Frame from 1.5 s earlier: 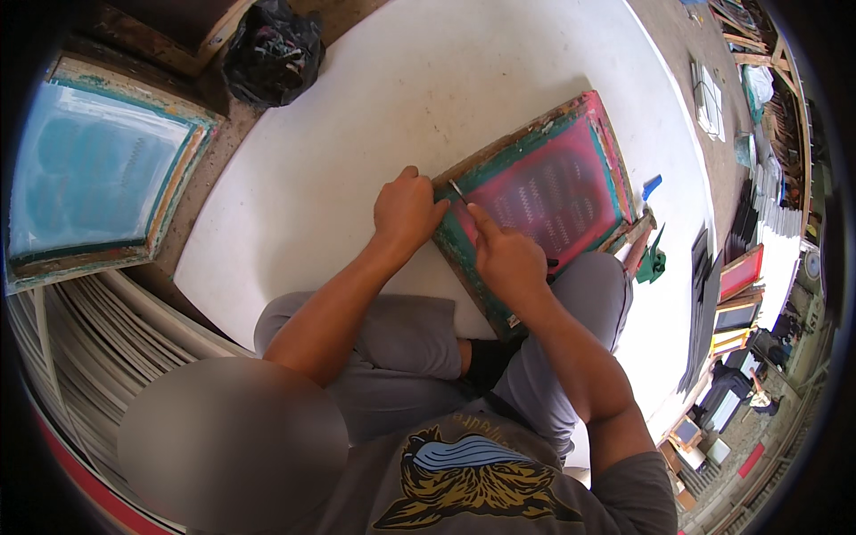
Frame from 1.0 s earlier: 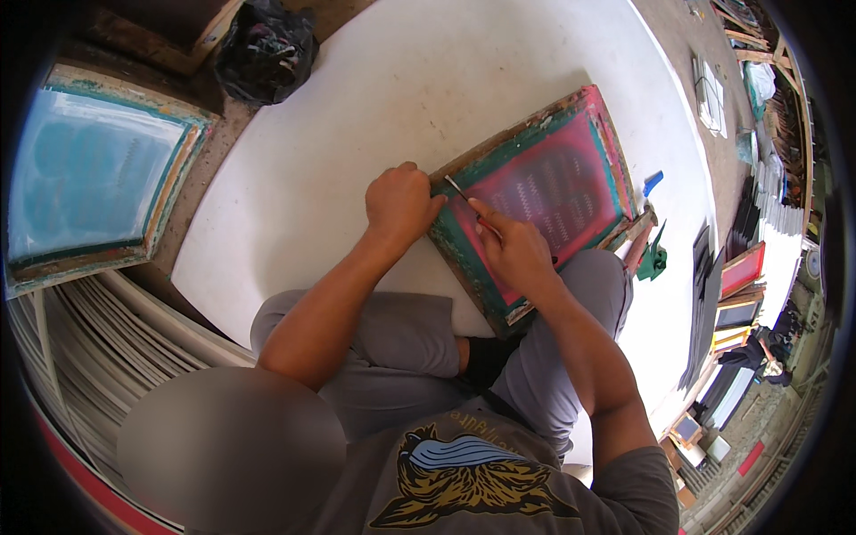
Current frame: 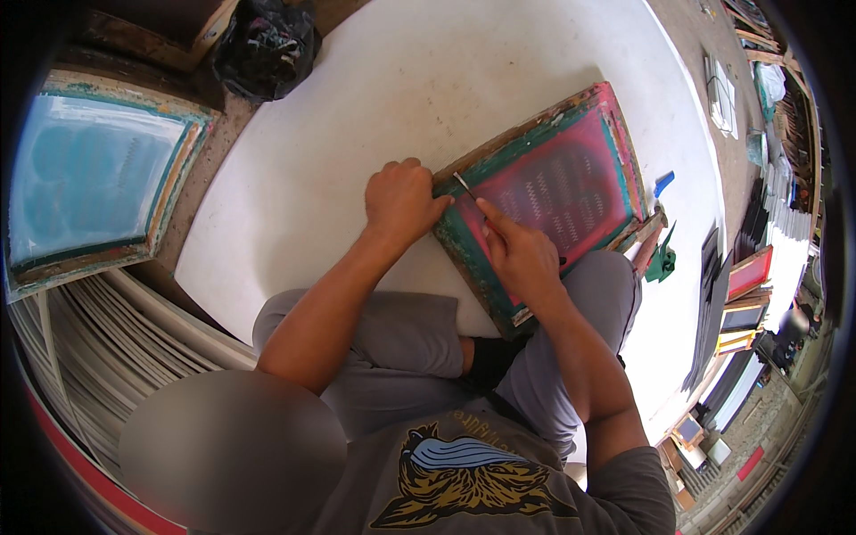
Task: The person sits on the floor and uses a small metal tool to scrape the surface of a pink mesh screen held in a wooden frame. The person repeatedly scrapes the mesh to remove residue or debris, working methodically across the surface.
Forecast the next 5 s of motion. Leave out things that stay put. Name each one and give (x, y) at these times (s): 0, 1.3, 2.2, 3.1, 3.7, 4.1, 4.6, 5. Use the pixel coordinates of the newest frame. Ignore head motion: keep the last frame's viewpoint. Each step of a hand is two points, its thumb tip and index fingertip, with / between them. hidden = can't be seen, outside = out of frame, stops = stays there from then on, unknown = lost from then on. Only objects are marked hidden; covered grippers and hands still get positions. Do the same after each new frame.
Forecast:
red-handled screwdriver: (479, 205) (475, 207) (482, 211) (471, 222) (462, 233) stops
left hand: (446, 203)/(424, 191) (446, 201)/(423, 193) (448, 200)/(426, 190) (438, 216)/(415, 201) (429, 215)/(408, 195) stops
right hand: (489, 232)/(483, 202) (485, 236)/(478, 203) (483, 225)/(480, 204) (476, 243)/(474, 215) (464, 251)/(465, 224) (464, 249)/(465, 223) (464, 250)/(465, 223) (458, 247)/(461, 219)

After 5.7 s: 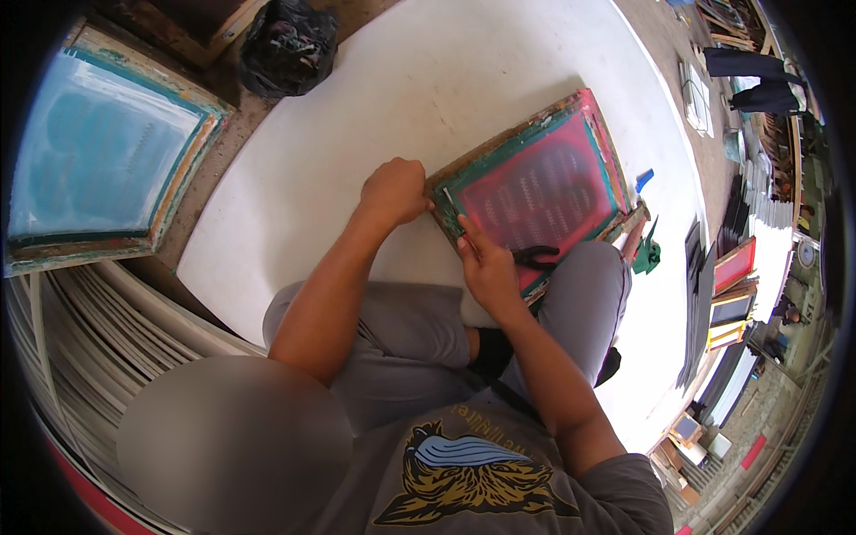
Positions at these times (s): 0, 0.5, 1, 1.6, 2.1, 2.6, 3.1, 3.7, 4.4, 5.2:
red-handled screwdriver: (463, 227) (466, 233) (472, 216) (473, 217) (466, 205) (466, 218) (471, 215) (489, 211) (483, 208) (479, 205)
left hand: (426, 209)/(411, 195) (428, 209)/(411, 197) (443, 208)/(418, 197) stops
right hand: (462, 237)/(463, 213) (469, 232)/(464, 213) (474, 232)/(473, 209) (474, 229)/(472, 206) (472, 230)/(472, 207) (467, 232)/(466, 208) (468, 226)/(470, 197) (486, 221)/(484, 198) stops

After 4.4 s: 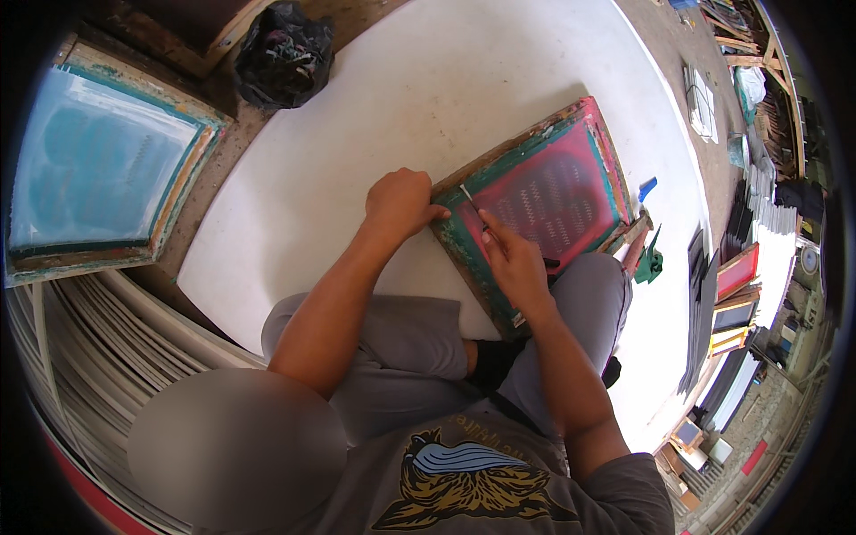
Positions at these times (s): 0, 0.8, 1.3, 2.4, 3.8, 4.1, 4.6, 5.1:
red-handled screwdriver: (483, 221) (479, 218) (485, 222) (483, 223) (487, 208) (488, 208) (480, 201) (492, 208)
left hand: (446, 218)/(412, 206) (443, 218)/(416, 205) (442, 217)/(418, 204) (444, 216)/(412, 206) (451, 207)/(431, 197) stops
right hand: (485, 237)/(483, 214) (487, 238)/(482, 217) (483, 236)/(478, 212) (485, 232)/(482, 207) (495, 225)/(489, 205) (494, 225)/(488, 204) (490, 228)/(485, 204) (498, 218)/(490, 199)

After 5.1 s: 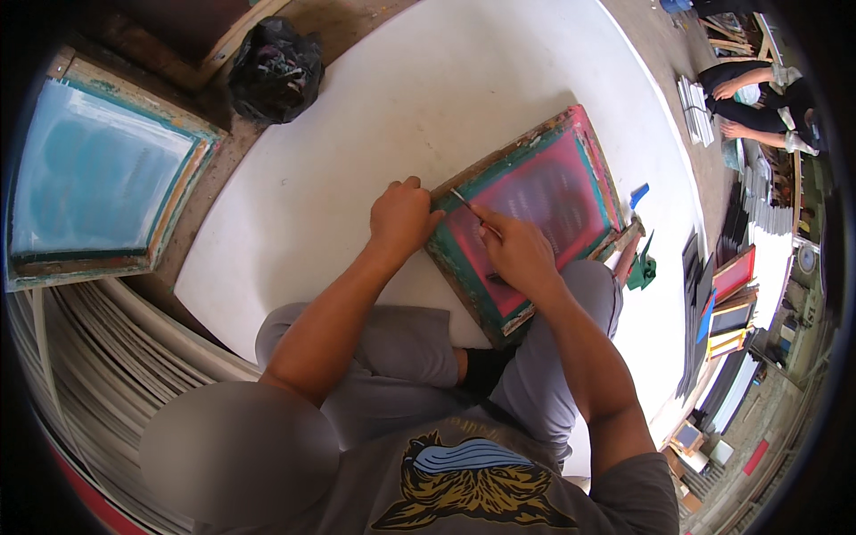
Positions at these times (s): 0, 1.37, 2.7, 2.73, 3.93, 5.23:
right hand: (485, 227)/(478, 209) (472, 236)/(468, 213) (477, 237)/(473, 214) (477, 237)/(473, 213) (467, 232)/(468, 204) (481, 232)/(476, 207)

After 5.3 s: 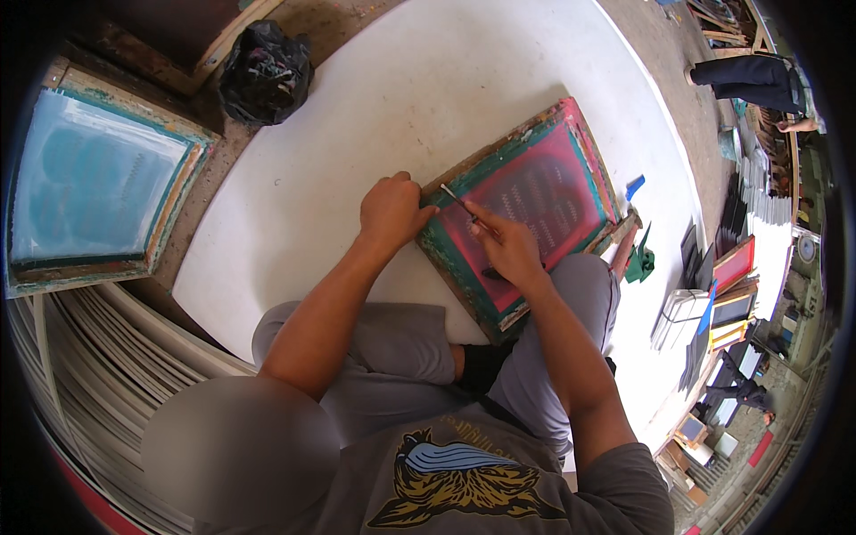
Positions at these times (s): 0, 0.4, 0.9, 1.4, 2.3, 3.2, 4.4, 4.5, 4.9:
red-handled screwdriver: (472, 215) (473, 210) (480, 210) (481, 209) (471, 223) (464, 229) (458, 225) (455, 222) (454, 218)
right hand: (475, 227)/(468, 203) (476, 219)/(464, 198) (488, 229)/(460, 201) (490, 225)/(462, 196) (483, 243)/(469, 202) (467, 238)/(466, 217) (457, 238)/(453, 213) (457, 241)/(455, 219) (462, 237)/(457, 214)

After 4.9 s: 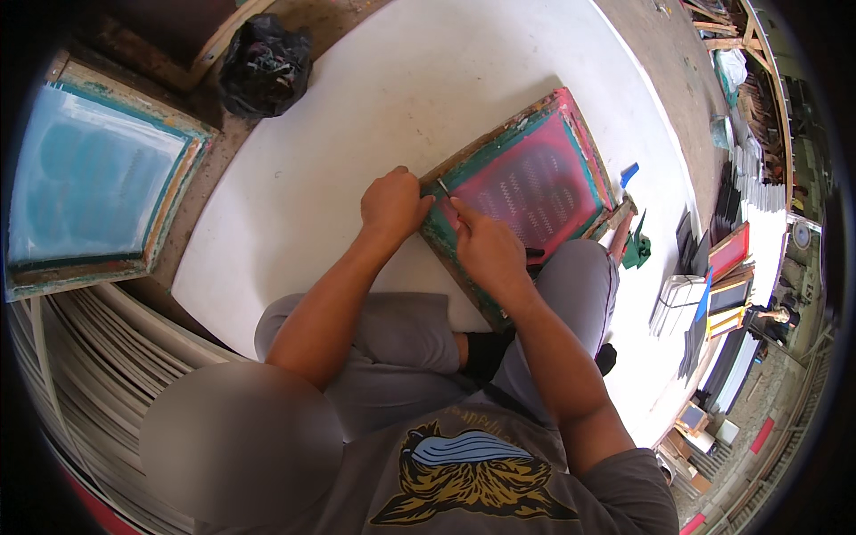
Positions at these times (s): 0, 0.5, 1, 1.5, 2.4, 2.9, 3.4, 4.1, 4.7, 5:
red-handled screwdriver: (453, 206) (450, 216) (458, 226) (465, 211) (464, 196) (461, 192) (452, 177) (457, 200) (445, 184) (441, 183)
wooden frame with pink mesh screen: (516, 199) (517, 197) (516, 199) (522, 199) (511, 194) (507, 188) stops
left hand: (428, 201)/(407, 197) (428, 201)/(406, 200) (427, 200)/(406, 196) (433, 194)/(413, 186) (418, 179)/(392, 175) (416, 187)/(395, 181) (419, 177)/(398, 169) (418, 185)/(397, 174) (419, 184)/(396, 180) (418, 184)/(396, 181)
right hand: (462, 224)/(457, 202) (451, 231)/(449, 206) (457, 221)/(453, 201) (457, 227)/(463, 202) (458, 211)/(463, 184) (461, 205)/(457, 176) (455, 191)/(450, 160) (461, 214)/(455, 187) (465, 211)/(455, 188) (459, 217)/(451, 190)

